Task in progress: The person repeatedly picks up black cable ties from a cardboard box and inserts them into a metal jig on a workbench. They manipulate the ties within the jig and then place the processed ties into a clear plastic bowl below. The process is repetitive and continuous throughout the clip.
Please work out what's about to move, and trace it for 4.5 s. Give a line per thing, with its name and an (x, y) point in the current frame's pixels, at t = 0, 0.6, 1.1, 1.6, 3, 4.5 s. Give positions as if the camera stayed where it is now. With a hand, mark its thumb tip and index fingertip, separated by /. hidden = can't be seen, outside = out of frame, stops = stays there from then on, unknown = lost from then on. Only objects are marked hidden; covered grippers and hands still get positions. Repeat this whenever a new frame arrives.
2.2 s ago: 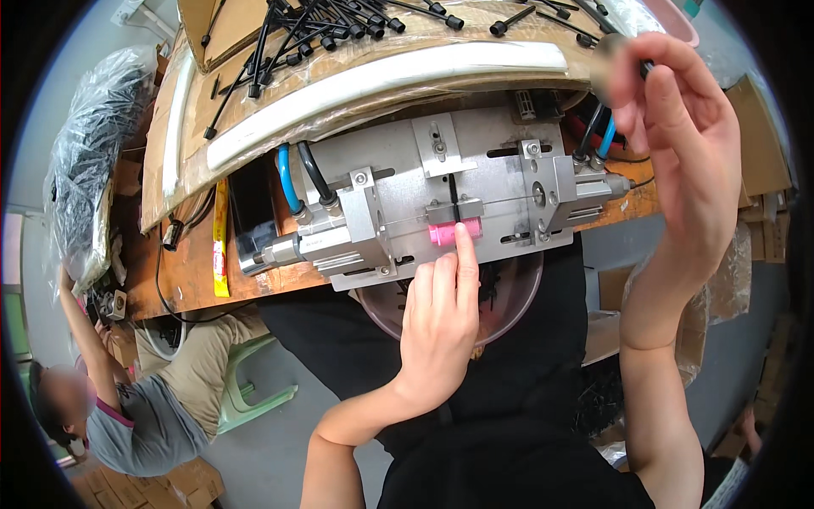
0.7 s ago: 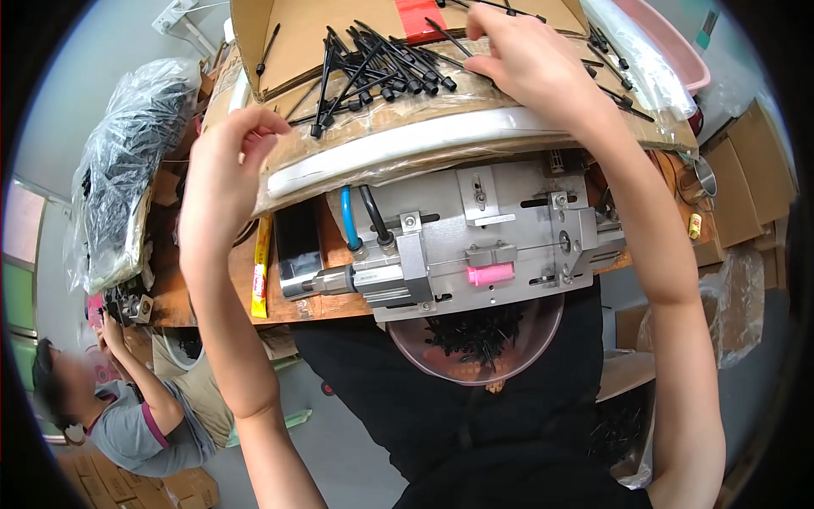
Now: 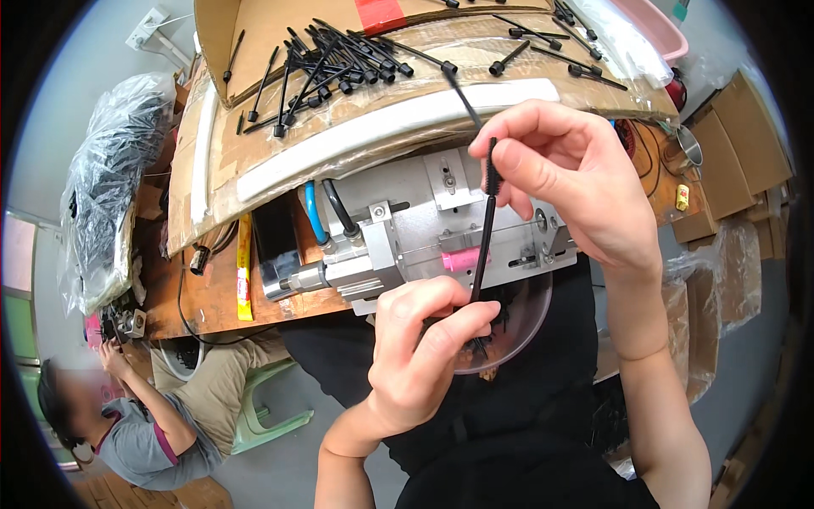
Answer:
black plastic tie: (483, 252) (468, 235) (472, 252) hidden hidden hidden
black plastic tie: (471, 112) (588, 139) (500, 247) (470, 245) hidden hidden
black plastic tie: (417, 52) (417, 52) (417, 52) (417, 52) (522, 231) hidden
left hand: (472, 321)/(486, 300) (475, 303)/(472, 251) (467, 318)/(458, 263) (399, 300)/(392, 234) (465, 315)/(459, 253) (463, 304)/(455, 253)
right hand: (486, 158)/(473, 159) (585, 200)/(577, 169) (502, 304)/(506, 257) (484, 314)/(476, 256) (514, 292)/(519, 243) (609, 84)/(577, 59)

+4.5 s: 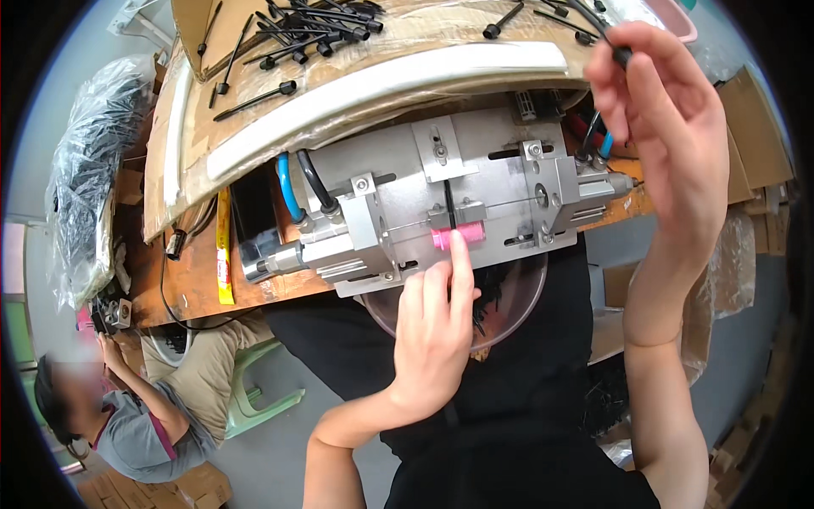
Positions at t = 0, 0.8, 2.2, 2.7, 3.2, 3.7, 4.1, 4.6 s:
black plastic tie: (595, 25) (467, 224) hidden hidden hidden hidden hidden hidden
black plastic tie: (254, 101) (254, 101) (267, 92) (328, 29) (460, 194) (500, 221) (513, 265) (461, 212)
small black pointed tip: hidden hidden hidden (403, 8) (485, 139) (521, 176) (532, 207) (455, 185)
left hand: (458, 284)/(451, 229) (454, 312)/(425, 248) (286, 96)/(291, 76) (336, 98)/(329, 39) (447, 264)/(454, 206) (458, 287)/(499, 240) (481, 336)/(510, 285) (466, 290)/(471, 230)
right hand: (635, 53)/(598, 24) (476, 290)/(470, 229) outside outside (487, 108)/(470, 100) (526, 156)/(510, 155) (523, 207)/(513, 204) (545, 197)/(530, 177)

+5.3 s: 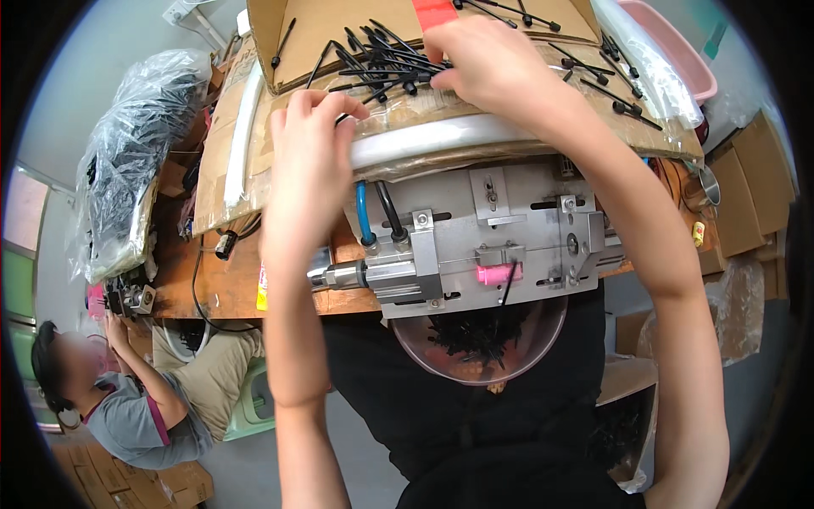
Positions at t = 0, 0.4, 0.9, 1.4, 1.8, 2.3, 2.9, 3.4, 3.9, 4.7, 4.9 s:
black plastic tie: (362, 102) (385, 114) (505, 252) hidden hidden hidden hidden hidden hidden hidden hidden
black plastic tie: (426, 66) (540, 29) (661, 131) (507, 270) (507, 259) hidden hidden hidden hidden hidden hidden
black plastic tie: hidden hidden hidden hidden hidden (408, 66) (475, 247) (497, 251) hidden hidden hidden
black plastic tie: hidden (488, 77) (488, 77) (488, 77) (488, 77) (464, 62) (620, 105) (615, 191) (503, 264) hidden hidden
black plastic tie: hidden hidden hidden hidden hidden hidden (423, 96) (423, 96) (423, 96) (420, 160) (497, 252)
black plastic tie: hidden hidden hidden hidden hidden hidden hidden hidden hidden (563, 58) (604, 126)
left hand: (356, 130)/(368, 116) (355, 184)/(381, 115) (497, 321)/(509, 268) (482, 350)/(488, 292) (447, 278)/(449, 217) (418, 75)/(407, 59) (474, 322)/(482, 261) (490, 324)/(500, 267) (471, 341)/(473, 278) (420, 254)/(430, 192) (490, 325)/(500, 269)
right hand: (453, 70)/(459, 57) (544, 46)/(532, 23) (659, 185)/(653, 154) (514, 323)/(513, 274) (515, 292)/(505, 235) (510, 67)/(513, 67) (649, 130)/(622, 106) (584, 276)/(601, 240) (509, 321)/(505, 271) (557, 87)/(541, 75) (619, 165)/(609, 144)

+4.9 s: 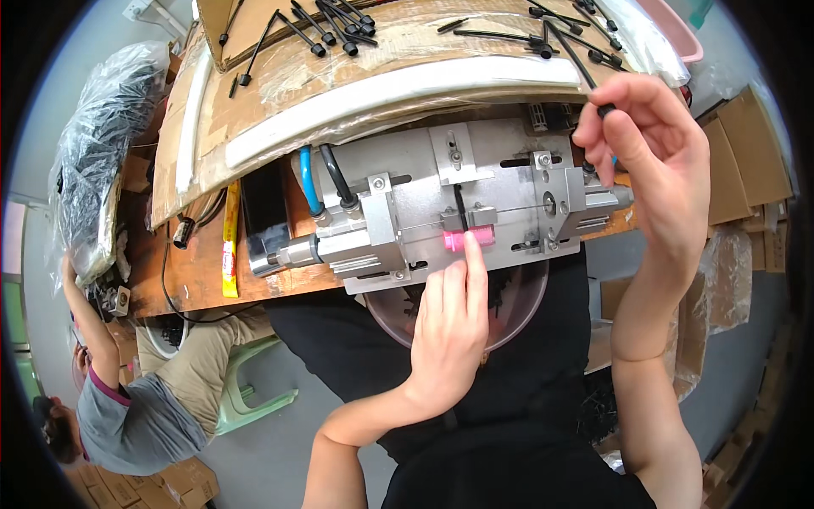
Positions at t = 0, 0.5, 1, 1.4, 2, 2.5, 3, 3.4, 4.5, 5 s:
black plastic tie: (579, 66) (524, 221) (476, 223) hidden hidden hidden hidden hidden hidden hidden
black plastic tie: (300, 33) (300, 33) (300, 33) (277, 46) (374, 49) (468, 216) hidden hidden hidden hidden
black plastic tie: hidden hidden hidden (311, 25) (452, 29) (647, 113) (471, 230) (463, 268) hidden hidden
black plastic tie: hidden hidden hidden hidden (312, 36) (312, 36) (312, 36) (300, 34) (475, 234) hidden
black plastic tie: hidden hidden hidden hidden hidden hidden hidden (340, 8) (526, 228) (474, 227)
left hand: (462, 297)/(468, 235) (461, 306)/(466, 239) (372, 272)/(365, 190) (272, 82)/(276, 68) (380, 171)/(382, 72) (464, 293)/(471, 232) (440, 314)/(434, 246) (313, 71)/(308, 41) (379, 236)/(384, 163) (213, 135)/(219, 116)
right hand: (600, 110)/(586, 88) (512, 282)/(522, 229) (482, 293)/(475, 234) (354, 43)/(361, 34) outside (620, 198)/(627, 146) (479, 290)/(474, 239) (419, 62)/(404, 33) (518, 283)/(530, 232) (481, 285)/(475, 228)

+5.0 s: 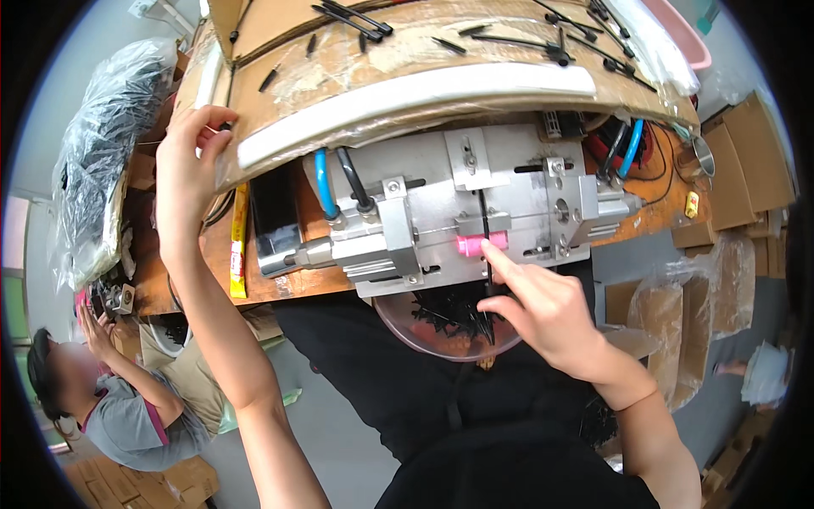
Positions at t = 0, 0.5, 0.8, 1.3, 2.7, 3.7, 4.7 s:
black plastic tie: (229, 95) (470, 216) (488, 217) hidden hidden hidden hidden
black plastic tie: hidden (315, 23) (315, 23) (315, 23) (481, 213) hidden hidden
black plastic tie: hidden hidden hidden hidden (673, 81) (486, 253) hidden
black plastic tie: (515, 41) (515, 41) (515, 41) (515, 41) (515, 41) (515, 41) (421, 202)
small black pointed tip: hidden hidden hidden hidden (480, 27) (480, 27) outside
left hand: (219, 136)/(225, 116) (468, 300)/(476, 241) (480, 293)/(490, 233) (457, 329)/(459, 266) (492, 289)/(488, 230) (479, 118)/(497, 71) (407, 211)/(420, 170)
right hand: (491, 289)/(486, 232) outside (624, 47)/(605, 25) (491, 297)/(489, 247) (692, 144)/(666, 103) (574, 205)/(583, 171) (511, 30)/(497, 14)

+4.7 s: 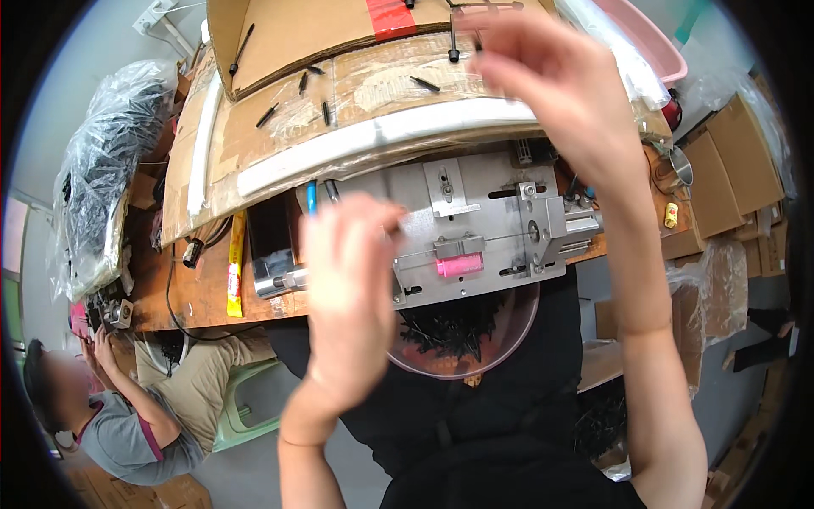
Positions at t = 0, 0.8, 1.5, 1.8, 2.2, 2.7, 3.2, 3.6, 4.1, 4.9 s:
black plastic tie: (397, 232) (498, 285) (503, 301) (458, 264) (455, 245) hidden hidden hidden hidden hidden
small black pointed tip: (477, 43) (516, 237) (518, 258) (453, 237) (451, 223) hidden hidden hidden hidden hidden
black plastic tie: hidden (444, 52) (444, 52) (444, 52) (444, 52) (464, 114) (482, 186) (492, 244) (499, 301) (462, 244)
small black pointed tip: hidden (517, 86) (517, 86) (517, 86) (517, 86) (513, 85) (546, 150) (512, 212) (507, 258) (461, 229)
left hand: (385, 240)/(395, 204) (459, 345)/(492, 303) (464, 364)/(496, 322) (455, 337)/(465, 281) (451, 318)/(459, 258) (437, 60)/(444, 36) (443, 243)/(468, 171) (450, 307)/(494, 259) (474, 362)/(499, 309) (454, 311)/(465, 242)
right hand: (473, 72)/(461, 58) (510, 235)/(503, 230) (511, 263)/(506, 254) (515, 244)/(501, 230) (558, 249)/(544, 243) (529, 72)/(530, 61) (554, 129)/(540, 127) (511, 193)/(498, 196) (502, 272)/(493, 266) (425, 88)/(442, 81)

